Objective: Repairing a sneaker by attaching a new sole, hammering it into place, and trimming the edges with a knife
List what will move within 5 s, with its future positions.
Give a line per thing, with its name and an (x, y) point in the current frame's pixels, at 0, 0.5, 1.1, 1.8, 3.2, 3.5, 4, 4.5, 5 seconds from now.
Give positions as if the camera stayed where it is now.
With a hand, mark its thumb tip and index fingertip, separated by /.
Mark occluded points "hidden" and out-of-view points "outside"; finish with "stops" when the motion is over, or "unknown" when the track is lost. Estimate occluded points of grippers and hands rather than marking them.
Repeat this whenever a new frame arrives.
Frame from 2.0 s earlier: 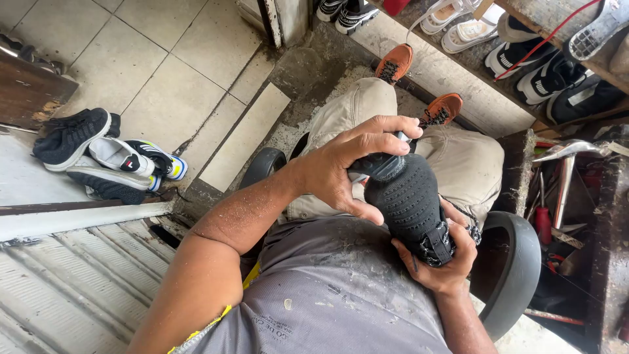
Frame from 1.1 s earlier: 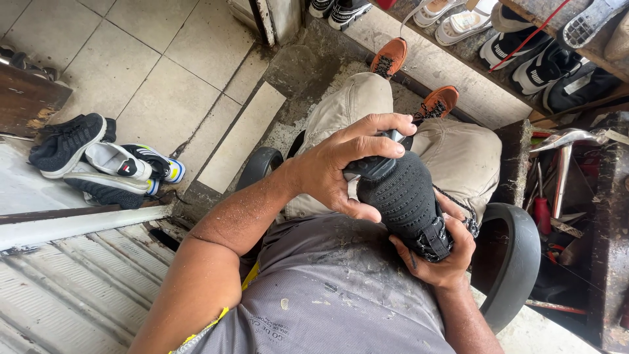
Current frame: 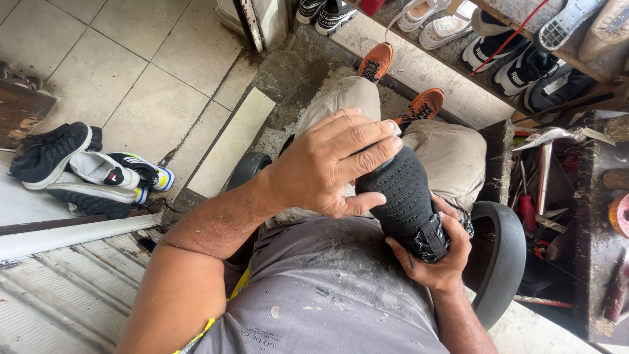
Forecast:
black sneaker with grey and orange sole: (405, 197) (408, 193) (430, 190) (427, 181) (418, 163) (424, 162) (443, 156) (400, 147) (393, 146)
left hand: (385, 200)/(399, 144) (390, 186)/(403, 132) (392, 183)/(447, 111) (408, 98)/(451, 86) (410, 75)/(452, 64) (419, 92)/(455, 75) (455, 112)/(470, 73) (394, 127)/(384, 111) (368, 135)/(357, 123)
right hand: (393, 244)/(443, 220) (397, 241)/(450, 214) (427, 247)/(487, 205) (426, 238)/(478, 192) (403, 212)/(456, 171) (406, 211)/(464, 177) (411, 196)/(472, 175) (387, 181)/(416, 174) (407, 140)/(415, 116)

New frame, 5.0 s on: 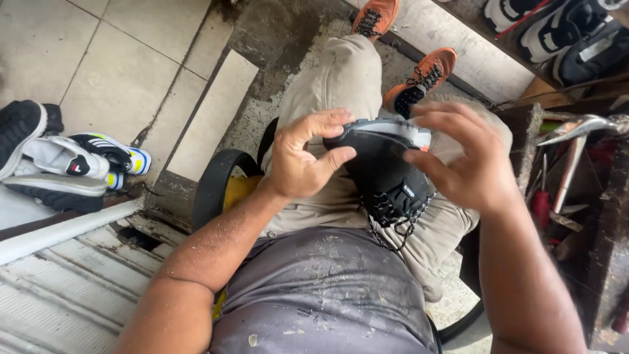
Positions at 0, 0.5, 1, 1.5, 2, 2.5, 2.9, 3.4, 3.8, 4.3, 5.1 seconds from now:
black sneaker with grey and orange sole: (385, 167) (371, 156) (373, 160) (385, 164) (390, 161) (407, 165) (421, 173) (425, 215) (429, 217) (462, 190) (452, 191)
left hand: (354, 150)/(340, 136) (354, 143)/(335, 129) (363, 141)/(345, 132) (357, 152)/(341, 140) (380, 154)/(364, 141) (413, 152)/(403, 126) (432, 166)/(441, 112) (506, 188)/(516, 150) (509, 192)/(527, 147) (429, 191)/(479, 138) (415, 185)/(459, 145)
right hand: (403, 158)/(416, 125) (372, 114)/(386, 109) (382, 129)/(403, 124) (400, 140)/(406, 119) (373, 170)/(392, 110) (402, 154)/(413, 126) (442, 156)/(462, 122) (507, 188)/(524, 151) (470, 227)/(546, 171) (439, 228)/(495, 191) (429, 220)/(492, 189)

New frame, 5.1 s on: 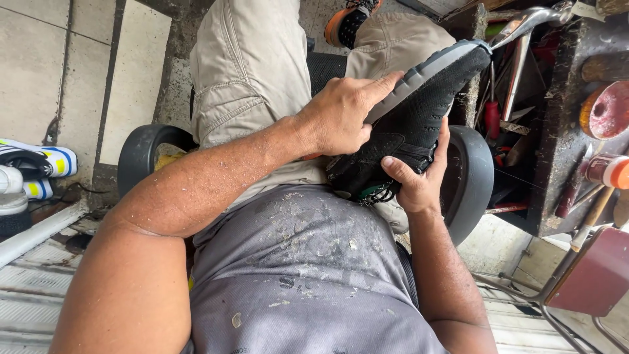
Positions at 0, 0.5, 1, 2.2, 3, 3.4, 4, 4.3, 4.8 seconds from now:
black sneaker with grey and orange sole: (405, 123) (417, 122) (414, 136) (358, 56) (337, 102) (338, 103) (339, 110) (337, 115) (348, 87)
left hand: (367, 124)/(405, 69) (370, 144)/(412, 69) (448, 141)/(430, 74) (372, 56)/outside (313, 122)/(284, 63) (310, 155)/(311, 58) (305, 147)/(314, 77) (308, 145)/(317, 84) (302, 136)/(280, 85)
right hand: (386, 158)/(444, 112) (380, 168)/(450, 116) (365, 184)/(434, 135) (349, 113)/(391, 34) (376, 78)/(339, 13) (351, 73)/(369, 20) (350, 91)/(366, 64) (351, 98)/(355, 85) (391, 113)/(417, 84)

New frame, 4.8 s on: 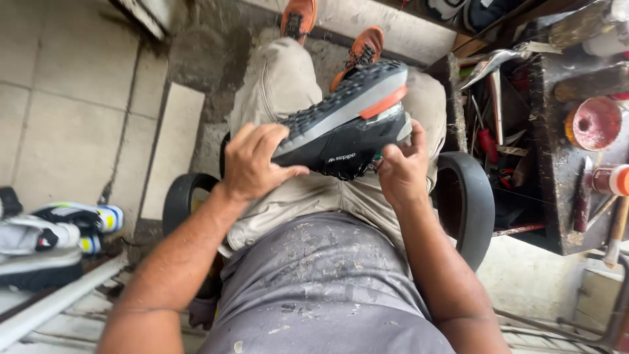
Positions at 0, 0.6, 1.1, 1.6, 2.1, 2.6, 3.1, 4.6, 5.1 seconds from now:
black sneaker with grey and orange sole: (344, 128) (338, 179) (338, 182) (334, 189) (340, 190) (331, 204) (325, 202) (332, 164) (318, 181)
knife with maroon handle: (583, 200) hidden hidden hidden hidden hidden hidden hidden (442, 216)
left hand: (310, 169)/(289, 132) (272, 232)/(305, 118) (293, 182)/(296, 129) (308, 199)/(307, 146) (319, 201)/(317, 151) (319, 245)/(311, 174) (299, 211)/(307, 172) (303, 203)/(280, 125) (298, 221)/(274, 162)
right hand: (383, 145)/(404, 120) (342, 219)/(383, 173) (349, 224)/(384, 177) (340, 226)/(371, 182) (339, 227)/(370, 185) (332, 250)/(356, 193) (321, 243)/(347, 202) (526, 216)/(531, 200) (456, 254)/(455, 213)

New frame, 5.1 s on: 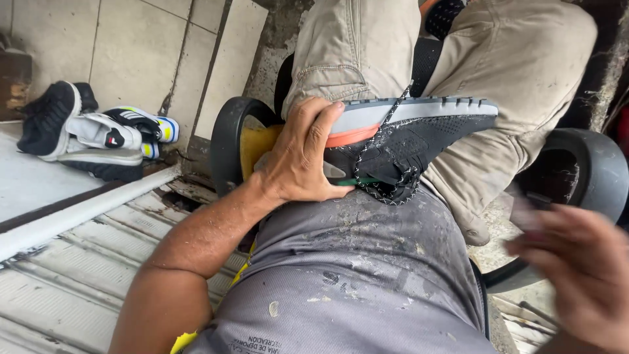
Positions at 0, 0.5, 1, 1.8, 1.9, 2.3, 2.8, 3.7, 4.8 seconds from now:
black sneaker with grey and orange sole: (388, 138) (377, 132) (379, 131) (375, 136) (376, 138) (382, 136) (387, 135) stops
knife with maroon handle: (526, 208) (378, 167) (382, 189) (393, 215) (426, 213) (405, 152) (396, 149) (391, 144) (407, 147)
left hand: (353, 179)/(342, 105) (350, 174)/(333, 99) (353, 176)/(332, 97) (353, 174)/(333, 92) (360, 178)/(326, 99) (360, 178)/(334, 99) (361, 177)/(341, 101) (353, 169)/(348, 88) (355, 169)/(352, 100)
right hand: (536, 260)/(555, 213) (395, 151)/(395, 149) (390, 165)/(404, 161) (415, 207)/(423, 193) (441, 228)/(446, 211) (429, 185)/(427, 157) (419, 181)/(414, 155) (406, 178)/(405, 147) (428, 184)/(425, 155)

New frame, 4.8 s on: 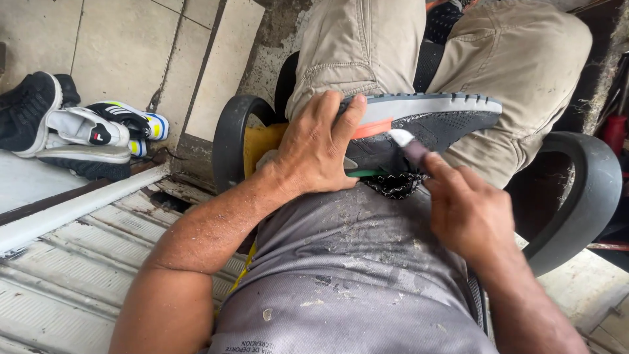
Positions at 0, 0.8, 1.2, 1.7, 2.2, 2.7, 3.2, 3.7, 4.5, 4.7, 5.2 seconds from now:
black sneaker with grey and orange sole: (393, 133) (395, 135) (397, 136) (403, 139) (407, 137) (408, 137) (406, 136) (404, 137) (402, 141) (406, 141) (408, 140)
knife with maroon handle: (412, 148) (413, 140) (410, 146) (447, 140) (444, 132) (440, 137) (426, 132) (426, 141) (447, 149) (450, 146) (457, 141)
left hand: (359, 169)/(361, 99) (349, 172)/(361, 98) (344, 160)/(366, 85) (355, 164)/(376, 95) (350, 162)/(378, 93) (349, 146)/(383, 88) (352, 143)/(389, 85) (355, 142)/(391, 81) (356, 167)/(387, 106) (357, 162)/(389, 106) (356, 151)/(391, 102)
right hand: (432, 184)/(429, 156) (434, 168)/(429, 144) (424, 169)/(419, 150) (467, 168)/(467, 146) (455, 157)/(456, 136) (457, 157)/(451, 135) (442, 158)/(435, 137) (439, 155)/(432, 137) (474, 170)/(463, 146) (469, 174)/(468, 147) (461, 170)/(467, 145)

